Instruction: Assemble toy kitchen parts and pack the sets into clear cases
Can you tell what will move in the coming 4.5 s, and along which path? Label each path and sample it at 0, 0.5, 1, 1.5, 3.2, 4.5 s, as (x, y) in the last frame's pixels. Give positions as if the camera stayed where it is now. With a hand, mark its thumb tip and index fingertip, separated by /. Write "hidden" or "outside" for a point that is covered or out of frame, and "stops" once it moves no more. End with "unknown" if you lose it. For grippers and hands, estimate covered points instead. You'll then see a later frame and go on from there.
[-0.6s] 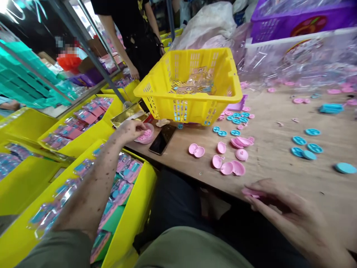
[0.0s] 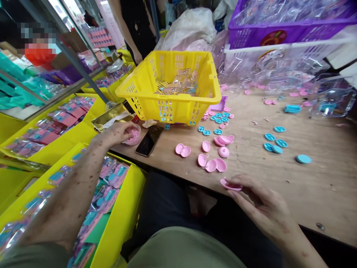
pink oval toy dish: (230, 185) (230, 186) (234, 204) (237, 215) (239, 177) (239, 177)
pink oval toy dish: (224, 152) (224, 152) (224, 152) (224, 152) (258, 161) (230, 202)
left hand: (132, 135)/(137, 131) (139, 134)/(137, 131) (226, 190)/(226, 183) (233, 208)/(232, 206) (147, 127)/(144, 127) (235, 198)/(225, 189)
right hand: (230, 189)/(226, 184) (226, 191)/(224, 188) (234, 213)/(235, 216) (237, 228)/(242, 225) (255, 153)/(252, 146) (240, 218)/(240, 219)

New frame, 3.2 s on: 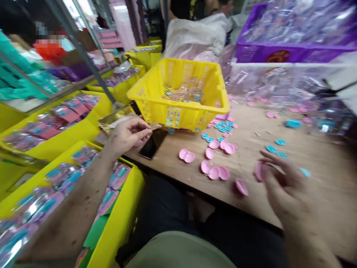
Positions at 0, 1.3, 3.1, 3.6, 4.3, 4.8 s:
pink oval toy dish: (259, 171) (241, 213) (255, 171) stops
pink oval toy dish: (229, 148) (229, 148) (233, 146) (230, 158) (223, 187) (241, 209)
left hand: (154, 130)/(151, 130) (242, 206)/(230, 197) (131, 138)/(134, 136) (135, 128)/(137, 127) (207, 174)/(201, 164) (237, 203)/(234, 190)
right hand: (258, 163)/(255, 156) (246, 226)/(247, 226) (234, 149)/(236, 150) unknown

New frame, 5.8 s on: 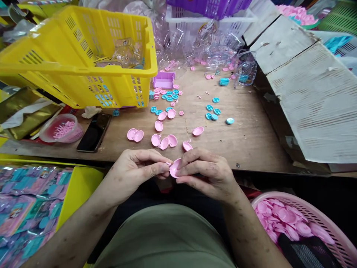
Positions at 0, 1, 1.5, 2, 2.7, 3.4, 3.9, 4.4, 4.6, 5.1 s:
pink oval toy dish: (176, 168) (184, 157) (178, 147) hidden hidden (176, 143) stops
pink oval toy dish: (159, 126) (159, 126) (159, 126) (160, 131) (161, 144) (190, 141) (172, 154) (171, 184) (172, 183) (173, 180)
left hand: (172, 167)/(173, 168) (183, 157)/(180, 153) unknown
right hand: (177, 182)/(178, 179) (180, 167)/(183, 166) (177, 152)/(176, 149) (155, 125)/(160, 129) (167, 149)/(161, 147) (192, 147)/(190, 146) (176, 162)/(171, 160) (170, 194)/(170, 191) (170, 193)/(170, 190) (173, 188)/(172, 186)

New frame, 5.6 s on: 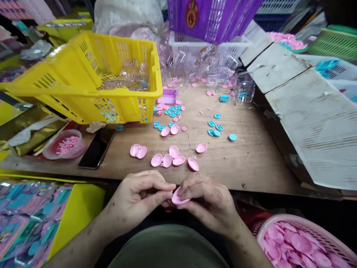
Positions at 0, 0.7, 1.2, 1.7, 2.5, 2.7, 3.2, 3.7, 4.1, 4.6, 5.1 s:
pink oval toy dish: (180, 197) (179, 149) stops
pink oval toy dish: (165, 132) (167, 134) (167, 133) (166, 139) (165, 177) (168, 180) (169, 181) (173, 174) (153, 139) (150, 142) (147, 145)
pink oval toy dish: (175, 130) (175, 130) (175, 130) (175, 130) (175, 130) (175, 130) (175, 130) (175, 130) (175, 130) (175, 128) (175, 139)
left hand: (171, 193)/(178, 195) (164, 138)/(165, 139) (165, 136)/(169, 134) (169, 142)/(167, 148) (164, 180)/(174, 180) (166, 184)/(175, 182) (168, 184)/(173, 181) (171, 179)/(177, 173) (155, 140)/(158, 138) (172, 130)/(170, 127) (177, 137)/(175, 140)
right hand: (177, 207)/(179, 203) (190, 124)/(186, 122) (181, 112)/(180, 113) (184, 136)/(182, 131) (176, 179)/(179, 173) (175, 182)/(180, 178) (179, 182)/(178, 180) (182, 181)/(182, 180) (197, 122)/(193, 116) (203, 112)/(202, 112) (192, 127)/(196, 126)

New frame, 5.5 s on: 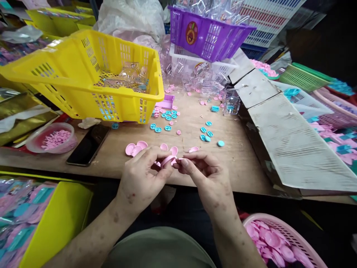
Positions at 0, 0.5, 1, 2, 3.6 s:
pink oval toy dish: (168, 161) (175, 172) (180, 175) hidden hidden
bunch of pink toy dishes: (162, 159) (162, 159) (162, 159) (162, 159) (178, 131)
left hand: (169, 159)/(172, 158) (175, 167)/(176, 169) (178, 169)/(181, 172) (133, 146)/(133, 137) (159, 121)/(173, 124)
right hand: (181, 159)/(183, 158) (188, 171)/(189, 171) (187, 170)/(191, 175) (165, 173)/(182, 143) (167, 136)/(169, 130)

